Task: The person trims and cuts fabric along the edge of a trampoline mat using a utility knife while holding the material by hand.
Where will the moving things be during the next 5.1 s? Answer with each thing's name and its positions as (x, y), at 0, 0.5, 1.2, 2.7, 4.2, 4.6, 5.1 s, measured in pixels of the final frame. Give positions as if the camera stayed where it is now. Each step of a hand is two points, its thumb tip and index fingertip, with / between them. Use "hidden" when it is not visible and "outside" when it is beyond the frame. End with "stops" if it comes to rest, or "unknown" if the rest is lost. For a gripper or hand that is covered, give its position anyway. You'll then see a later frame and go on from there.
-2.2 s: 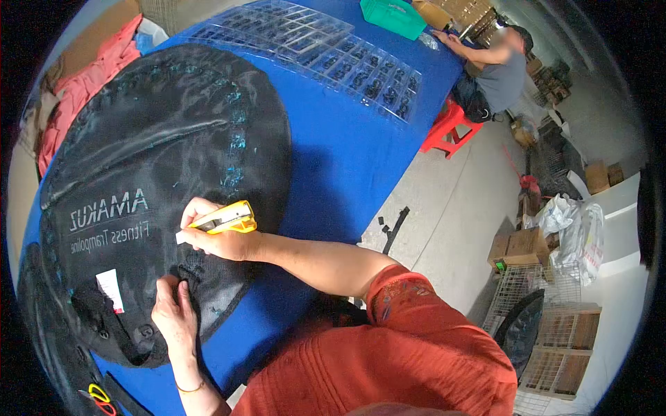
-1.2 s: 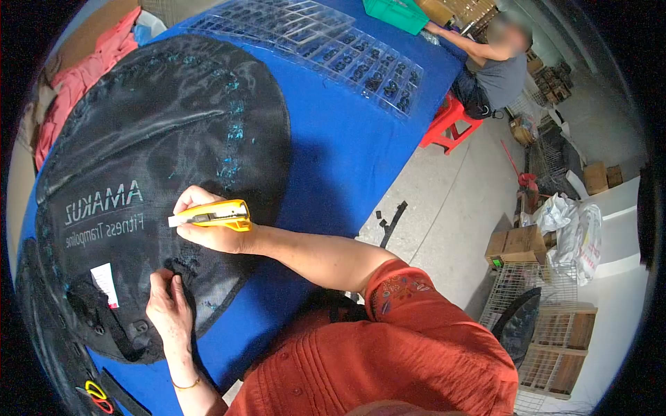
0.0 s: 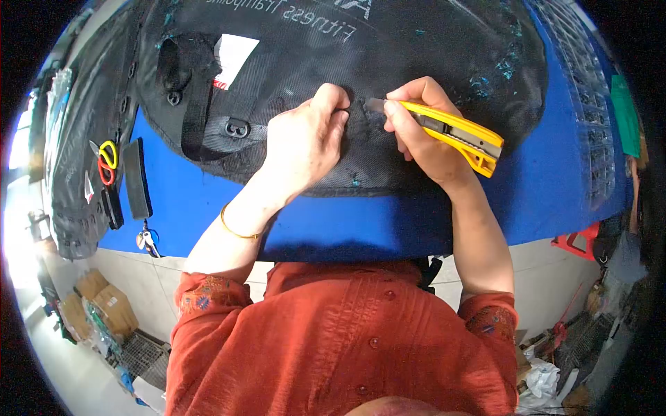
yellow utility knife: (446, 128) (449, 129) (455, 126) (452, 127) (460, 126) (450, 125) (448, 120)
left hand: (345, 115)/(342, 104) (346, 114)/(344, 102) (359, 119)/(337, 112) (353, 116)/(333, 112) (357, 116)/(339, 116) stops
right hand: (388, 108)/(395, 106) (389, 111)/(397, 109) (400, 108)/(408, 110) (396, 119)/(407, 122) (400, 112)/(409, 113) (388, 104)/(393, 98) (388, 95)/(393, 90)

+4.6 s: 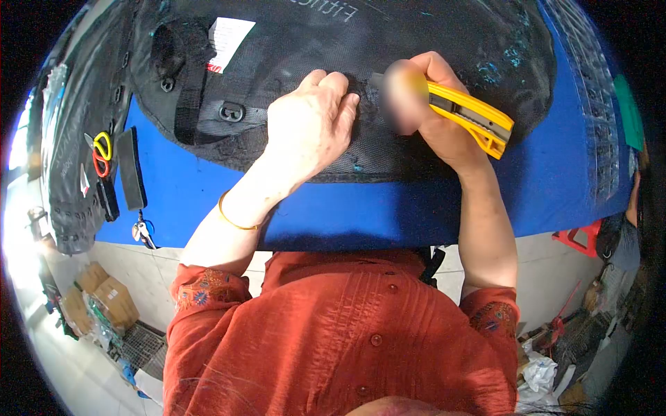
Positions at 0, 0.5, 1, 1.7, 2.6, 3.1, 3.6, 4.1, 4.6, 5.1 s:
yellow utility knife: (456, 109) (454, 103) (453, 106) (453, 106) (452, 107) (454, 106) (454, 104) (451, 104) (458, 107) (472, 110)
right hand: (391, 85)/(396, 80) (391, 75)/(396, 71) (389, 77)/(395, 72) (389, 84)/(393, 82) (388, 82)/(393, 77) (389, 88)/(396, 88) (389, 83)/(394, 78) (385, 84)/(389, 78) (392, 92)/(399, 94) (406, 108)/(412, 109)

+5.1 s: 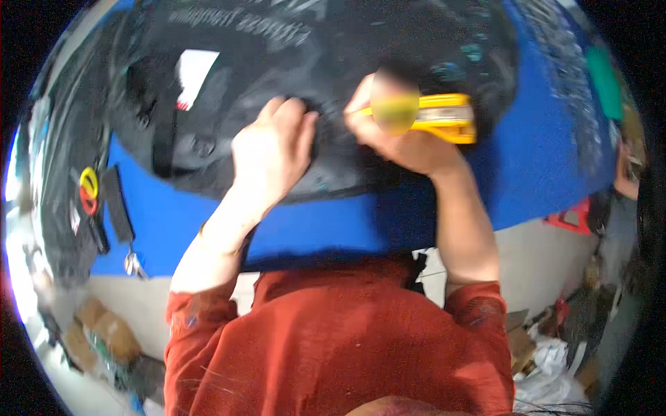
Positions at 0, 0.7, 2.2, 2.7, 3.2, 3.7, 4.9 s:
yellow utility knife: (427, 115) (405, 109) (399, 116) (400, 114) (396, 117) (405, 117) (399, 119)
left hand: (312, 117)/(298, 120) (311, 115)/(293, 124) (316, 129)/(285, 136) (316, 121)/(289, 129) (311, 119)/(291, 129) (314, 119)/(298, 128) (314, 120)/(293, 130)
right hand: (360, 124)/(367, 124) (346, 120)/(363, 118) (346, 125)/(362, 114) (349, 121)/(367, 114) (351, 128)/(362, 127) (359, 120)/(377, 127) (351, 116)/(376, 125)

